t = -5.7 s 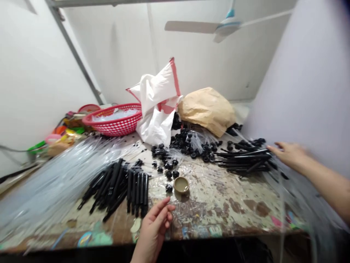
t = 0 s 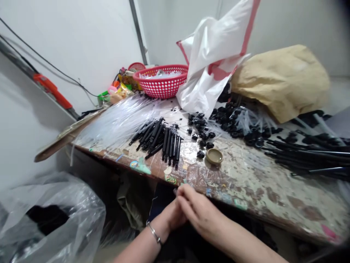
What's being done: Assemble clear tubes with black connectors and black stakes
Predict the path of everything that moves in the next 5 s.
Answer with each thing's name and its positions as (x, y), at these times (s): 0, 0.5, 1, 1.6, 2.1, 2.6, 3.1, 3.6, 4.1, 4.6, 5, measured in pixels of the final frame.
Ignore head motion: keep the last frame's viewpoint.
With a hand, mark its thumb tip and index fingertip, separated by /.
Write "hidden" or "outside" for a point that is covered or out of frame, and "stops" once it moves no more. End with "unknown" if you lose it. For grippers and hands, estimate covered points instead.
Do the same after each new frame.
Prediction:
long clear tube: hidden (261, 196) (254, 176) (268, 187) (268, 206) (267, 205) (248, 198) (243, 200) (247, 206) (223, 198) (215, 189)
black connector with short tube: (201, 155) (201, 155) (199, 147) (196, 149) (197, 152) (196, 152) (190, 150) (193, 153) (197, 158) (193, 170) (194, 171)
right hand: (179, 201)/(177, 203) (227, 150)/(223, 145) (220, 139)/(219, 141) (233, 142)/(225, 142) (222, 153)/(222, 157) (220, 152)/(218, 155) (204, 154)/(198, 153) (204, 155)/(198, 157) (205, 159)/(200, 163) (191, 153)/(187, 156) (173, 147)/(177, 141)

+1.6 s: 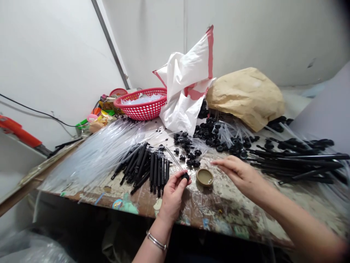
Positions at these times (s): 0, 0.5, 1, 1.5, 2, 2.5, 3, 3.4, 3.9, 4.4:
long clear tube: (264, 216) (271, 235) (269, 237) (248, 236) (243, 240) (248, 247) (222, 238) (212, 227) (216, 229) (237, 243)
black connector with short tube: (185, 177) (187, 180) (185, 180) (179, 179) (182, 183) (187, 188) (185, 204) (186, 205) (185, 203) (190, 193)
black stake: (168, 172) (168, 172) (168, 172) (168, 172) (168, 172) (168, 172) (168, 172) (168, 171) (182, 151) (239, 192)
left hand: (186, 179)/(185, 170) (187, 182)/(188, 173) (185, 183)/(185, 174) (178, 180)/(179, 171) (182, 185)/(183, 176) (188, 191)/(189, 182) (188, 209)/(188, 199) (188, 210)/(189, 201) (186, 207)/(187, 197) (191, 194)/(190, 188)
right hand: (220, 166)/(212, 164) (212, 175)/(213, 178) (210, 176)/(209, 179) (193, 183)/(188, 182) (193, 185)/(188, 187) (195, 189)/(192, 194) (180, 183)/(177, 186) (162, 176)/(165, 167) (181, 156)/(178, 143) (223, 176)/(220, 171)

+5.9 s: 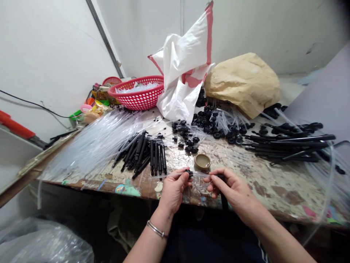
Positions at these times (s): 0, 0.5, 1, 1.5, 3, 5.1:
long clear tube: (252, 230) (249, 228) (249, 229) (247, 231) (341, 210) hidden
black stake: (224, 197) (221, 196) (220, 196) (212, 178) (279, 150) hidden
left hand: (189, 173)/(189, 169) (188, 173)/(188, 170) (188, 173)/(188, 171) (187, 174)/(188, 170) (184, 171)/(185, 166) (187, 179)/(186, 170)
right hand: (211, 175)/(211, 176) (207, 174)/(206, 175) (206, 175)/(205, 175) (196, 177)/(199, 179) (293, 142)/(283, 145) (333, 184)/(324, 163)

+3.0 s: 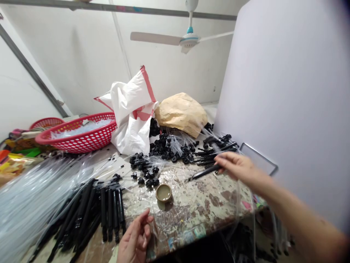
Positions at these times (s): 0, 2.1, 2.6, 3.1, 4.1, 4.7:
black stake: (121, 208) (121, 208) (121, 208) (122, 201) (137, 202) (137, 202)
left hand: (141, 222)/(145, 212) (145, 233)/(146, 218) (144, 230)/(150, 220) (144, 231)/(151, 222) (140, 226)/(149, 217) (141, 225)/(149, 218)
right hand: (215, 160)/(214, 162) (252, 179)/(243, 164) (146, 184)/(146, 183) (121, 207)/(127, 208) (165, 148)/(168, 145) (137, 159)/(141, 157)

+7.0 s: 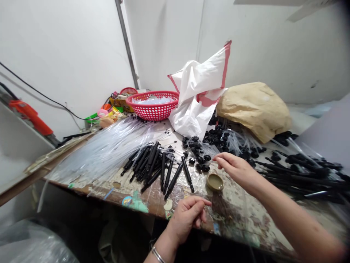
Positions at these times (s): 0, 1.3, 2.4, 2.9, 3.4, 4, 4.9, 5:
long clear tube: (212, 226) hidden hidden (289, 252) (290, 251) (283, 253) outside outside
black connector with short tube: hidden (244, 182) (204, 201) (204, 200) (202, 199) stops
left hand: (204, 202)/(211, 206) (202, 199)/(207, 194) (209, 209)/(205, 194) (208, 207)/(206, 192) (205, 205)/(203, 189) (205, 203)/(202, 190) (199, 199)/(197, 190) (200, 199)/(198, 189)
right hand: (213, 159)/(210, 163) (251, 185)/(237, 173) unknown

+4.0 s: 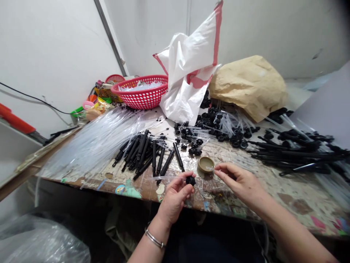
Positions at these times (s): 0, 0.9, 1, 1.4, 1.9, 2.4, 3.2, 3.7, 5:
black stake: (179, 157) (179, 157) (179, 157) (179, 157) (179, 157) (179, 157) (179, 157) (179, 157) (210, 148)
long clear tube: (264, 223) (260, 239) (260, 240) (261, 241) (265, 246) (265, 245) (261, 243) (250, 216) (224, 206)
left hand: (192, 185)/(191, 174) (187, 182)/(186, 174) (188, 182)/(187, 173) (189, 183)/(188, 174) (189, 183)/(189, 175) (190, 183)/(190, 175) (194, 187)/(194, 178) (189, 183)/(189, 179) (195, 192)/(193, 180)
right hand: (217, 172)/(215, 172) (207, 185)/(202, 185) (207, 185)/(202, 185) (208, 186)/(203, 185) (209, 186)/(203, 186) (208, 187)/(203, 187) (202, 187)/(201, 195) (234, 201)/(230, 197) (196, 132)/(191, 127)

